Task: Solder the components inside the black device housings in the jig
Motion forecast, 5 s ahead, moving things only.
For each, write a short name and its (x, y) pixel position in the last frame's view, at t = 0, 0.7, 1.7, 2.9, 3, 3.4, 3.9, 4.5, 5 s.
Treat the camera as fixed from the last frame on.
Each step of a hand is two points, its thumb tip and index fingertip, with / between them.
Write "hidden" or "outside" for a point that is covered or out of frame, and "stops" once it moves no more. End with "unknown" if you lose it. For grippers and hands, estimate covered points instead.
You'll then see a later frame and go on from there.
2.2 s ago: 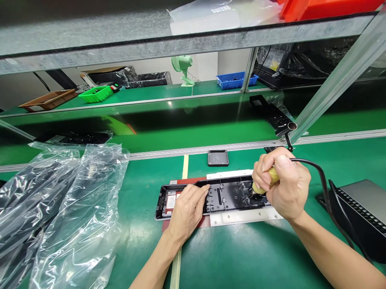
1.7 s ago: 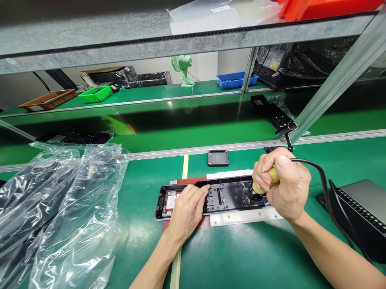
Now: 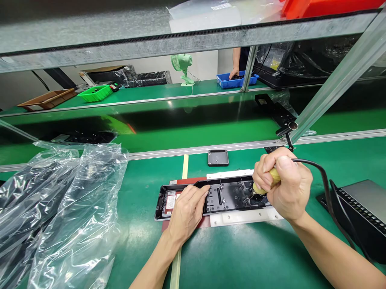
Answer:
yellow-handled soldering iron: (269, 179) (269, 179) (269, 179) (269, 179) (269, 179) (270, 179) (270, 179) (277, 180) (271, 184)
left hand: (204, 195)/(212, 186) (204, 195)/(212, 186) (205, 196)/(211, 186) (205, 195)/(212, 186) (205, 195)/(212, 186) (205, 195)/(213, 186) (205, 196)/(212, 186) (205, 193)/(215, 184) (260, 168)/(268, 174)
right hand: (275, 152)/(269, 172) (276, 153)/(269, 173) (276, 153)/(270, 174) (276, 153)/(268, 173) (276, 153)/(268, 173) (276, 154)/(269, 173) (277, 153)/(269, 173) (286, 153)/(268, 160) (278, 157)/(249, 158)

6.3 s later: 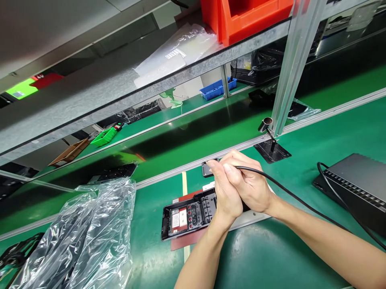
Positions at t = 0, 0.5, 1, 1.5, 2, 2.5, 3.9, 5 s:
left hand: (214, 161)/(243, 176) (214, 161)/(243, 177) (213, 161)/(241, 175) (214, 160)/(247, 176) (214, 160)/(249, 175) (215, 160)/(248, 176) (216, 161)/(256, 175) (216, 161)/(255, 177)
right hand: (224, 167)/(216, 179) (223, 167)/(219, 181) (222, 165)/(221, 180) (223, 166)/(225, 182) (224, 167)/(224, 180) (224, 166)/(223, 181) stops

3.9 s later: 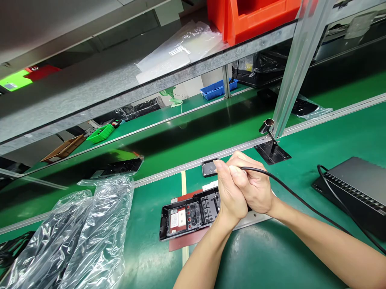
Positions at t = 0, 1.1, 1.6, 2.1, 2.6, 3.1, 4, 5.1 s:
left hand: (220, 160)/(261, 175) (221, 160)/(260, 177) (221, 160)/(256, 179) (225, 171)/(252, 170) (200, 199)/(204, 188) (204, 203)/(205, 190) stops
right hand: (229, 168)/(227, 180) (229, 169)/(225, 181) (230, 169)/(226, 181) (232, 166)/(215, 169) (238, 163)/(241, 184) (236, 165)/(240, 186) (237, 167)/(241, 189) (238, 170)/(241, 191)

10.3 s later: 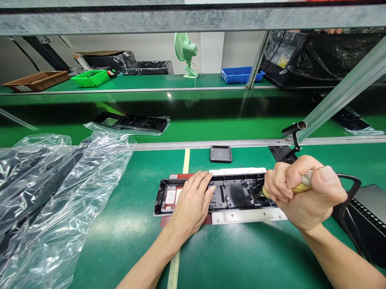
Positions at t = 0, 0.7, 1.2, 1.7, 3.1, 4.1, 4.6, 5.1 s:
yellow-handled soldering iron: (294, 185) (292, 185) (290, 185) (290, 185) (291, 164) (277, 163) (278, 160) (281, 156)
right hand: (314, 159)/(295, 188) (310, 158)/(293, 185) (307, 157)/(293, 184) (307, 157)/(293, 183) (319, 129)/(300, 156) (297, 130)/(282, 156) (297, 129)/(279, 155) (293, 130)/(273, 152)

